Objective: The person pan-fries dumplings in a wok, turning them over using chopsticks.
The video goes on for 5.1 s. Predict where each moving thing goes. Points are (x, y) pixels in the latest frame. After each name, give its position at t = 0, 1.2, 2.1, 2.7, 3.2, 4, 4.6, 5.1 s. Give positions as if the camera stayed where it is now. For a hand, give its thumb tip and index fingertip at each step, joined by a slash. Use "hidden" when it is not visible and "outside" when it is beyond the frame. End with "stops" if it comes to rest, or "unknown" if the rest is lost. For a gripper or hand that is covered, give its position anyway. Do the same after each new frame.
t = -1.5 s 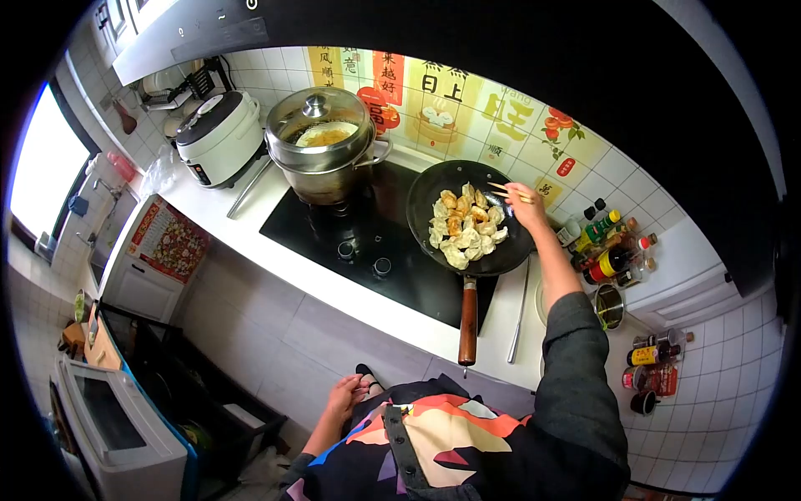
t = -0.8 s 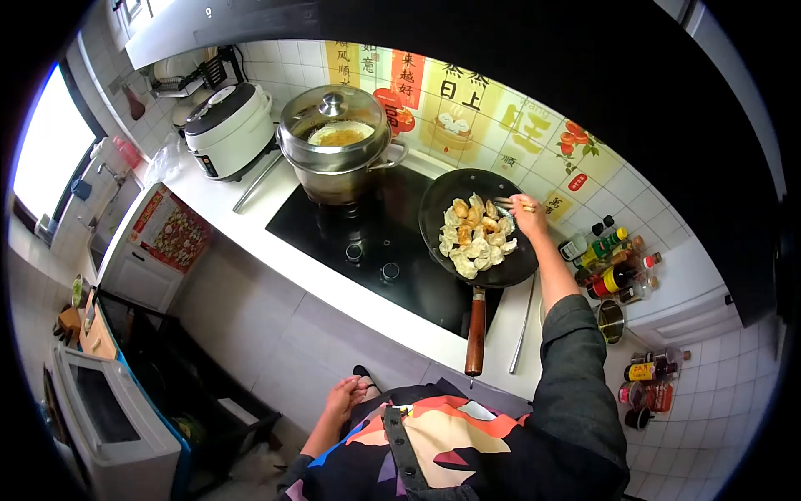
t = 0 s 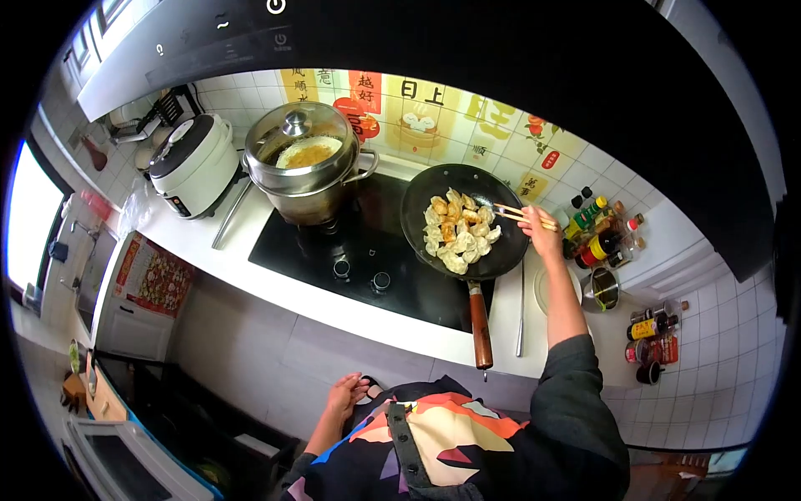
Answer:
pair of wooden chopsticks: (523, 217) (597, 325) (590, 393) (586, 398) (523, 417) (451, 399) (430, 417) (456, 383)
cream round plate: hidden (580, 350) (568, 347) (559, 361) (467, 396) (388, 379) (362, 384) (303, 341)
left hand: (354, 378)/(360, 376) (404, 385)/(405, 385) (427, 393)/(428, 391) (413, 400)/(413, 396) (327, 407)/(333, 403) (319, 358)/(327, 355) (328, 387)/(337, 378) (273, 360)/(279, 350)
right hand: (530, 208)/(524, 211) (610, 331)/(600, 325) (586, 365)/(584, 371) (583, 375)/(580, 374) (507, 400)/(503, 394) (427, 383)/(425, 379) (406, 403)/(409, 395) (438, 349)/(442, 352)

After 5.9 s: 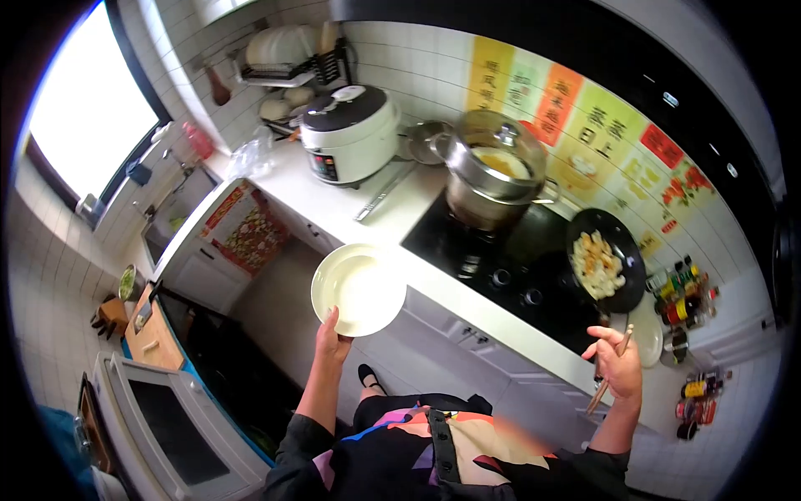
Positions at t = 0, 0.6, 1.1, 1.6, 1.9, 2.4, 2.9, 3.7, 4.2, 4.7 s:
pair of wooden chopsticks: (611, 369) (360, 224) (268, 151) (214, 148) (209, 150) (205, 156) (233, 191) (389, 289) (538, 368) (646, 384)
cream round plate: (358, 289) (226, 220) (181, 206) (193, 205) (202, 209) (205, 212) (192, 188) hidden hidden hidden
left hand: (335, 307)/(341, 301) (210, 235)/(218, 234) (171, 217)/(177, 217) (182, 211)/(188, 215) (191, 214)/(196, 218) (194, 216)/(200, 222) (184, 191)/(183, 191) (344, 221)/(350, 219) (457, 271)/(465, 271) (523, 377)/(526, 374)
right hand: (598, 344)/(592, 332) (343, 212)/(348, 212) (259, 151)/(263, 152) (215, 146)/(221, 147) (211, 151)/(218, 151) (207, 158)/(214, 158) (237, 181)/(246, 181) (404, 277)/(412, 272) (543, 387)/(534, 379) (651, 397)/(646, 395)

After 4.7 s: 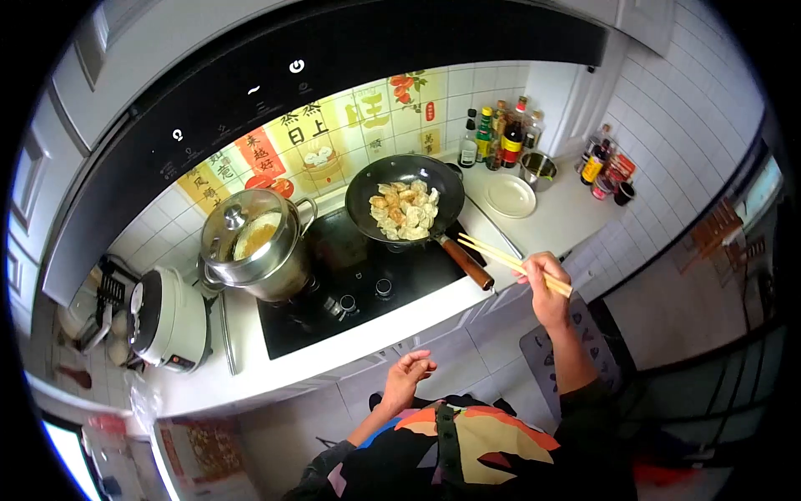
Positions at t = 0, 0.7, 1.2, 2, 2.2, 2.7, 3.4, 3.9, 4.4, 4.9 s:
pair of wooden chopsticks: (514, 263) (441, 214) (449, 205) (454, 202) (459, 195) (453, 187) (417, 211) (424, 209) (417, 206) (420, 202)
left hand: (424, 362)/(426, 355) (421, 329)/(419, 324) (472, 334)/(466, 329) (467, 384)/(459, 378) (466, 389)/(457, 384) (495, 360)/(485, 357) (460, 377)/(451, 374) (460, 390)/(452, 387) (471, 392)/(461, 390) (471, 394)/(462, 391)
right hand: (531, 265)/(527, 268) (440, 206)/(439, 210) (445, 200)/(445, 203) (453, 194)/(451, 198) (457, 187)/(456, 191) (450, 179)/(451, 184) (415, 206)/(415, 211) (420, 204)/(421, 209) (411, 204)/(416, 206) (411, 202)/(417, 205)

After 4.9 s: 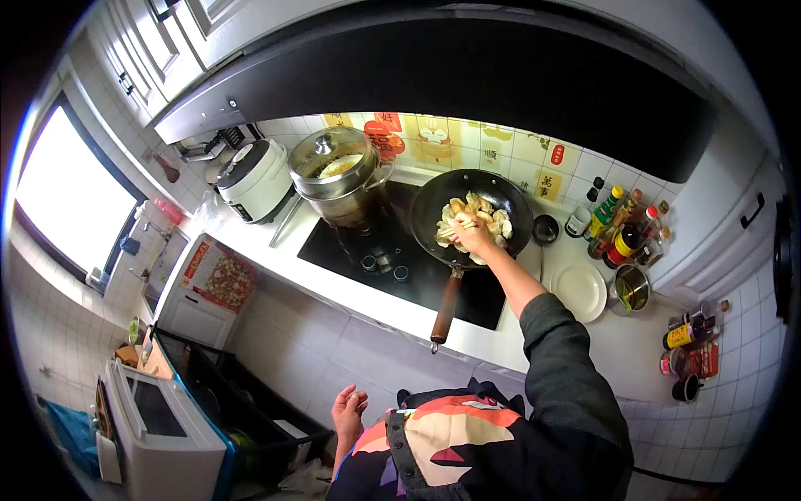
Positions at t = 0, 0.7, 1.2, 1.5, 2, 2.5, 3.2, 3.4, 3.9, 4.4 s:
pair of wooden chopsticks: (458, 228) (455, 235) (483, 244) (498, 240) (507, 235) (507, 203) (517, 195) (512, 194) (513, 195) (526, 192)
pan-fried dumpling: hidden hidden hidden hidden hidden hidden (482, 202) (482, 202) (480, 192) (485, 182)
right hand: (449, 222)/(454, 229) (451, 231)/(455, 237) (487, 229)/(489, 235) (499, 233)/(501, 238) (506, 227)/(507, 231) (510, 195)/(508, 197) (526, 189)/(524, 189) (517, 189)/(515, 188) (536, 190)/(532, 192) (554, 192)/(549, 193)

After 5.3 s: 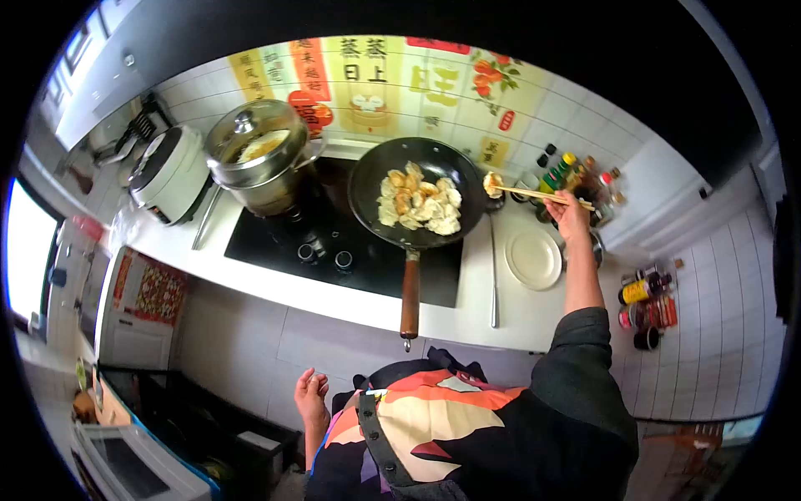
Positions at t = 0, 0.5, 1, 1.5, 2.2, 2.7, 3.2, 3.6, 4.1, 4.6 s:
pair of wooden chopsticks: (543, 197) (558, 255) (487, 173) (458, 162) (450, 168) (465, 167) (492, 178) (571, 242) (562, 246) (460, 180)
pan-fried dumpling: (493, 184) (529, 248) hidden hidden hidden hidden hidden (527, 250) stops
pan-fried dumpling: (414, 172) (414, 172) (414, 172) (423, 165) (427, 175) (425, 173) (443, 180) (532, 229) (534, 247) hidden
left hand: (315, 378)/(311, 370) (328, 371)/(326, 362) (322, 392)/(319, 384) (314, 417)/(310, 410) (317, 410)/(313, 403) (318, 409)/(315, 402) (318, 392)/(316, 385) (323, 379)/(322, 372) (325, 380)/(323, 372) (315, 396)/(312, 388)
right hand: (565, 192)/(558, 195) (569, 248)/(568, 249) (497, 167)/(491, 166) (467, 152)/(463, 155) (452, 157)/(449, 163) (476, 158)/(470, 163) (512, 168)/(504, 173) (586, 235)/(580, 239) (569, 237)/(566, 238) (461, 173)/(458, 176)

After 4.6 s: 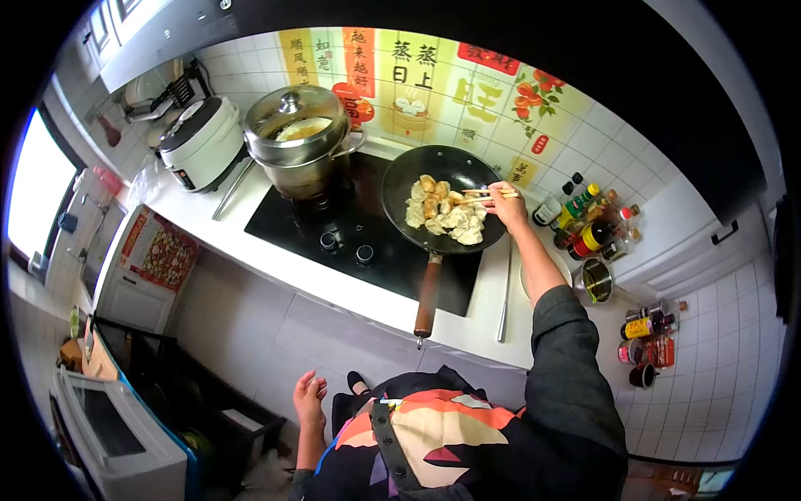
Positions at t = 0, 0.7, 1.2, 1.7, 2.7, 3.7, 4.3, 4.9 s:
pair of wooden chopsticks: (491, 194) (501, 194) (510, 203) (528, 213) (504, 188) (511, 191) (485, 219) (502, 192)
golden-brown dumpling: (456, 198) (460, 188) (469, 195) (476, 209) (466, 207) (466, 207) hidden hidden
left hand: (315, 382)/(313, 374) (310, 390)/(308, 383) (311, 388)/(309, 380) (310, 388)/(308, 380) (308, 395)/(306, 388) stops
right hand: (493, 188)/(489, 190) (524, 191)/(519, 193) (538, 201)/(534, 202) (543, 204)/(542, 205) (509, 186)/(503, 182) (522, 186)/(519, 186) (487, 210)/(484, 210) (509, 188)/(505, 186)

